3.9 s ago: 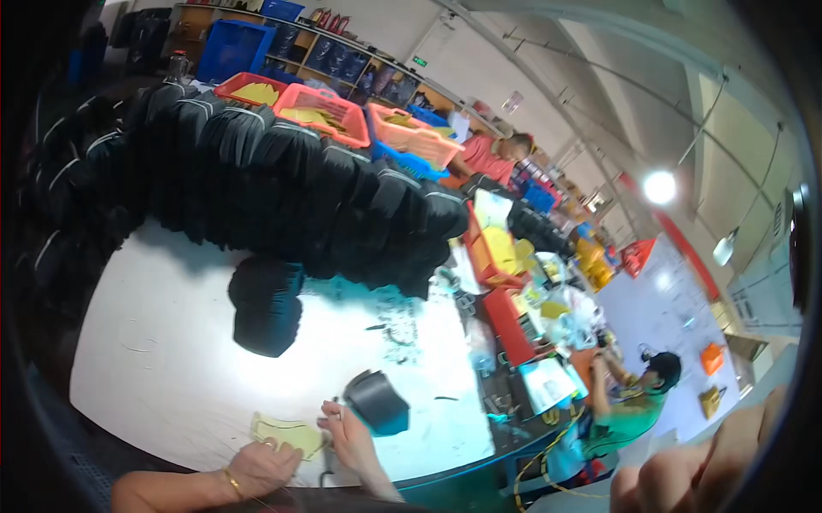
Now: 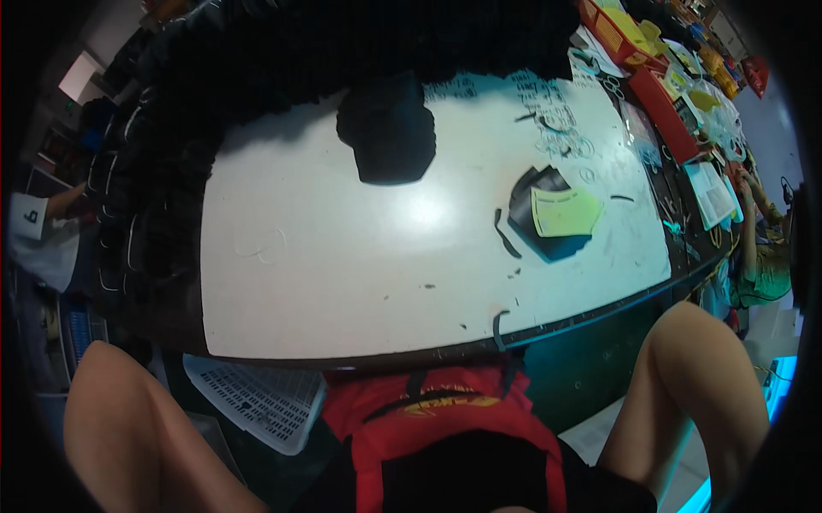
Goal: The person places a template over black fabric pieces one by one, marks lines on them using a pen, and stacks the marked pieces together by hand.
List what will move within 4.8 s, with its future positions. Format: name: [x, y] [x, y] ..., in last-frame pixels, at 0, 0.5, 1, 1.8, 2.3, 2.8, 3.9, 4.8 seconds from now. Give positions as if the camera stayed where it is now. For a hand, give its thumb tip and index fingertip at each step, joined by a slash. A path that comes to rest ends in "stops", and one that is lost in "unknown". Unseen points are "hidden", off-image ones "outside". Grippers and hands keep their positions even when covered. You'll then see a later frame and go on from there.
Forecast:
yellow slotted template: [565, 213] [565, 213] [565, 213] [490, 270] [442, 300] [440, 300] [434, 298] [448, 295]
silver marking pen: hidden hidden hidden [546, 269] [480, 285] [499, 274] [439, 278] [485, 277]
black fabric piece: [393, 146] [393, 146] [393, 146] [431, 293] [442, 305] [439, 303] hidden hidden

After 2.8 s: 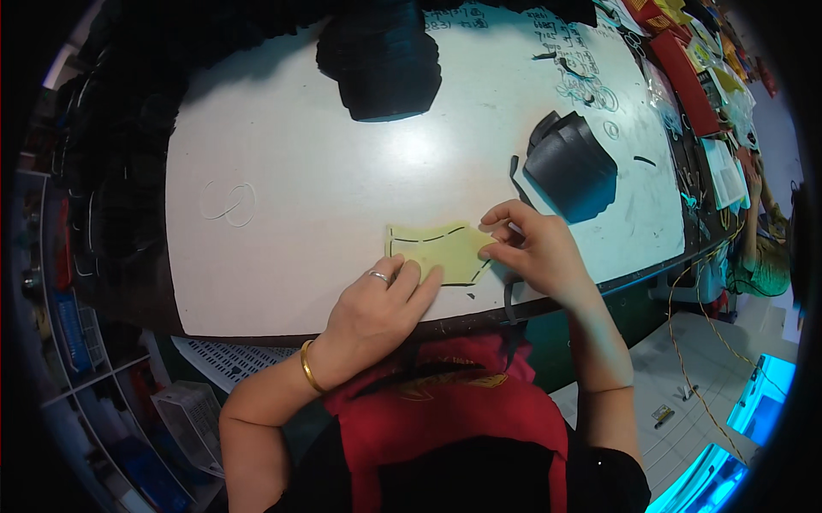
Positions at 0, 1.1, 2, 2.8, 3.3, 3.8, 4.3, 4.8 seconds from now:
silver marking pen: [510, 228] [442, 232] [495, 232] [493, 234] [512, 200] [496, 226] [434, 230] [438, 235]
black fabric piece: [437, 259] hidden hidden [567, 171] stops
black fabric piece: [389, 82] [389, 82] [389, 82] [441, 256] [442, 254] hidden hidden hidden
left hand: [409, 298]/[435, 270] [450, 312]/[460, 279] [428, 289]/[449, 268] [409, 299]/[416, 283] [407, 299]/[428, 266] [441, 307]/[456, 270] [460, 308]/[465, 273] [452, 307]/[458, 277]
right hand: [485, 252]/[490, 226] [421, 228]/[439, 225] [482, 242]/[486, 230] [467, 224]/[473, 218] [493, 228]/[495, 205] [466, 221]/[477, 222] [413, 232]/[432, 227] [432, 233]/[447, 229]

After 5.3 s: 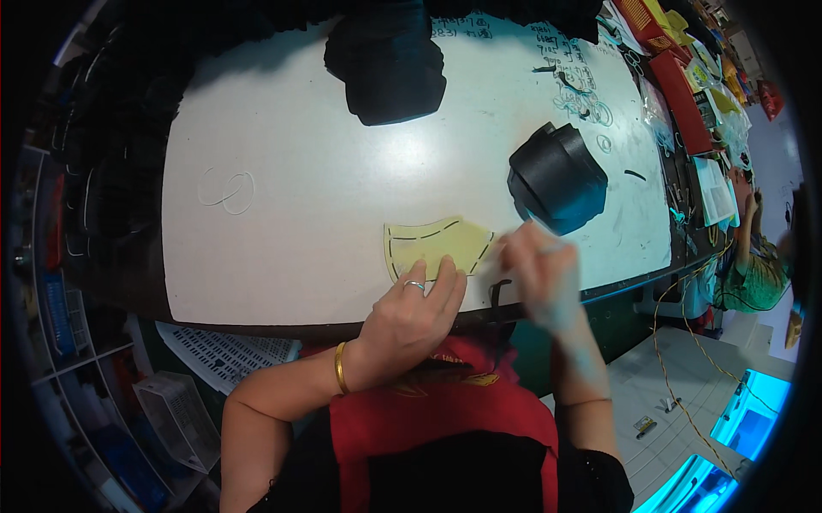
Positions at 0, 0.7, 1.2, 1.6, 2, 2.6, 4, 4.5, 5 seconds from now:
yellow slotted template: [434, 249] [535, 192] [433, 257] [433, 256] [419, 253] [437, 254] [430, 255] stops
silver marking pen: [521, 231] [597, 215] [476, 245] [496, 236] [448, 250] [523, 245] [476, 232] [501, 218] [479, 233]
black fabric piece: hidden [442, 235] [557, 183] [557, 183] [557, 183] [557, 183] hidden hidden hidden
black fabric piece: [394, 87] [394, 87] [431, 262] [434, 253] hidden hidden [553, 183] stops
black fabric piece: hidden hidden [393, 85] [393, 85] [393, 85] [393, 85] [429, 260] [430, 256] hidden
left hand: [438, 297]/[451, 275] [408, 271]/[410, 249] [405, 295]/[415, 277] [403, 304]/[437, 273] [434, 320]/[447, 282] [439, 305]/[454, 274] [397, 299]/[405, 283] [397, 301]/[419, 269] [422, 314]/[441, 278]
right hand: [498, 245]/[504, 248] [575, 197]/[568, 191] [454, 242]/[459, 226] [478, 252]/[487, 229] [427, 242]/[441, 246] [498, 233]/[514, 241] [455, 226]/[458, 220] [475, 241]/[480, 218] [441, 231]/[454, 227]

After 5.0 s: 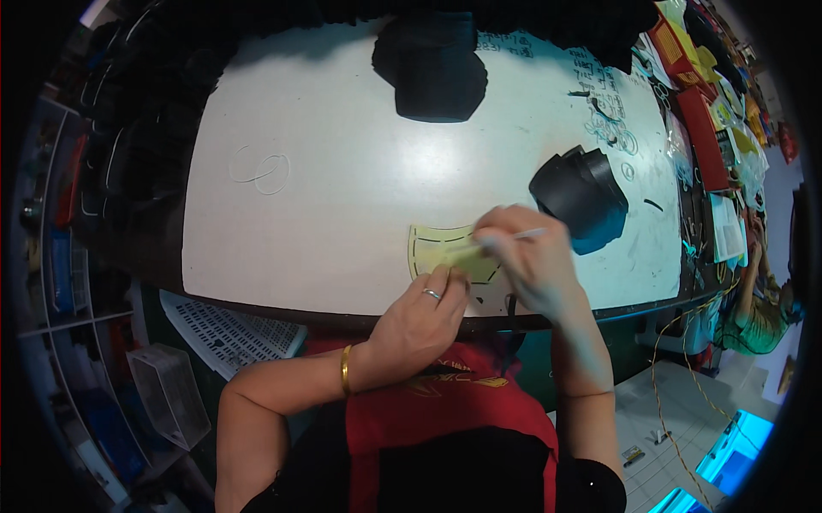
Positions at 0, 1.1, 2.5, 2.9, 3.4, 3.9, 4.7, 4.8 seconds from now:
yellow slotted template: [452, 254] [456, 250] [448, 250] [430, 246] [453, 253] [453, 246] [467, 243] [456, 246]
silver marking pen: [509, 239] [511, 214] [508, 239] [459, 240] [524, 231] [520, 211] [516, 231] [498, 233]
black fabric piece: [439, 86] [439, 86] [452, 252] hidden hidden hidden [579, 199] [579, 199]
black fabric piece: hidden hidden [443, 83] [443, 83] [443, 83] [443, 83] [434, 244] [444, 242]
left hand: [440, 313]/[463, 280] [448, 296]/[463, 276] [411, 291]/[440, 264] [434, 311]/[451, 279] [441, 306]/[465, 278] [433, 290]/[452, 268] [412, 284]/[425, 267] [415, 284]/[425, 267]
right hand: [474, 232]/[484, 231] [506, 210]/[506, 214] [496, 245]/[499, 229] [438, 231]/[449, 238] [493, 226]/[508, 232] [511, 218]/[507, 219] [499, 223]/[498, 214] [482, 228]/[483, 219]

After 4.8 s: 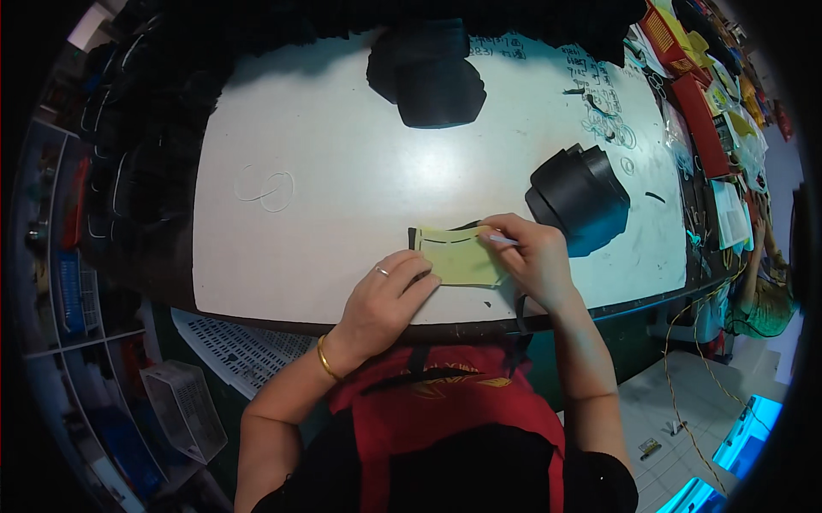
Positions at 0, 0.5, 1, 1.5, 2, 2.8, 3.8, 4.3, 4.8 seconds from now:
yellow slotted template: [462, 255] [458, 252] [456, 254] [449, 256] [459, 252] [479, 264] [460, 268] [446, 268] [459, 266]
silver marking pen: [502, 240] [499, 226] [520, 225] [469, 229] [533, 236] [521, 245] [549, 251] [463, 236] [520, 304]
black fabric piece: [450, 253] [459, 255] hidden hidden hidden [571, 208] stops
black fabric piece: [439, 94] [439, 94] [439, 94] [439, 94] [439, 94] [446, 266] [459, 266] stops
left hand: [423, 294]/[433, 278] [428, 299]/[446, 272] [450, 314]/[468, 277] [466, 313]/[476, 281] [457, 302]/[473, 276] [426, 306]/[438, 290] [439, 314]/[465, 283] [463, 322]/[472, 292] [456, 313]/[472, 288]
right hand: [487, 235]/[487, 226] [489, 235]/[487, 211] [490, 222]/[495, 219] [454, 225]/[469, 224] [510, 239]/[514, 241] [510, 240]/[508, 231] [523, 237]/[532, 231] [427, 235]/[444, 228] [501, 274]/[514, 287]

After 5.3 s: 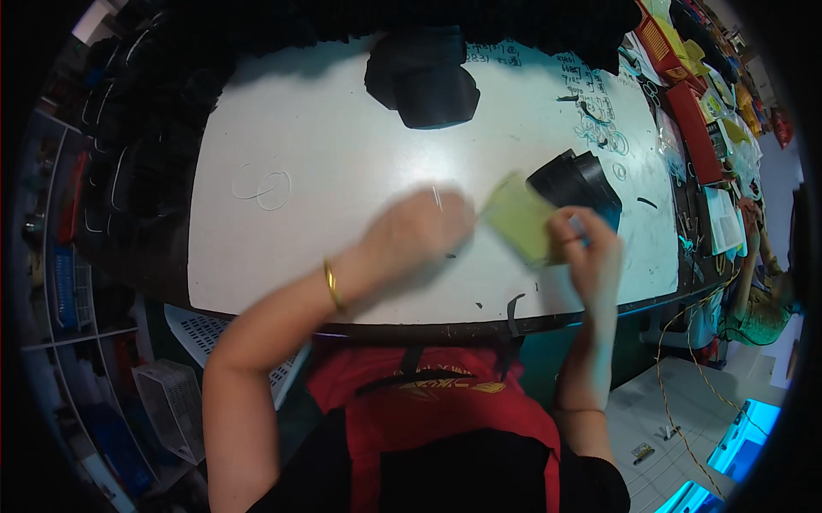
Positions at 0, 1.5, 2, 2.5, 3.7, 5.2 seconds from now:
yellow slotted template: [524, 218] [443, 269] [442, 270] [450, 269] [437, 269] [437, 267]
silver marking pen: [577, 228] [495, 244] [476, 247] [507, 240] [470, 250] [476, 241]
black fabric piece: [437, 246] [556, 211] [556, 211] [556, 211] hidden hidden
black fabric piece: [435, 97] [442, 267] [441, 267] hidden [554, 211] [554, 211]
black fabric piece: hidden [435, 96] [435, 96] [435, 96] [435, 272] hidden
left hand: [445, 234]/[459, 216] [435, 327]/[453, 293] [449, 321]/[458, 293] [440, 314]/[455, 295] [408, 306]/[420, 287] [432, 321]/[440, 288]
right hand: [552, 226]/[553, 221] [460, 247]/[470, 253] [455, 249]/[468, 248] [498, 244]/[500, 248] [462, 249]/[465, 234] [448, 239]/[449, 244]

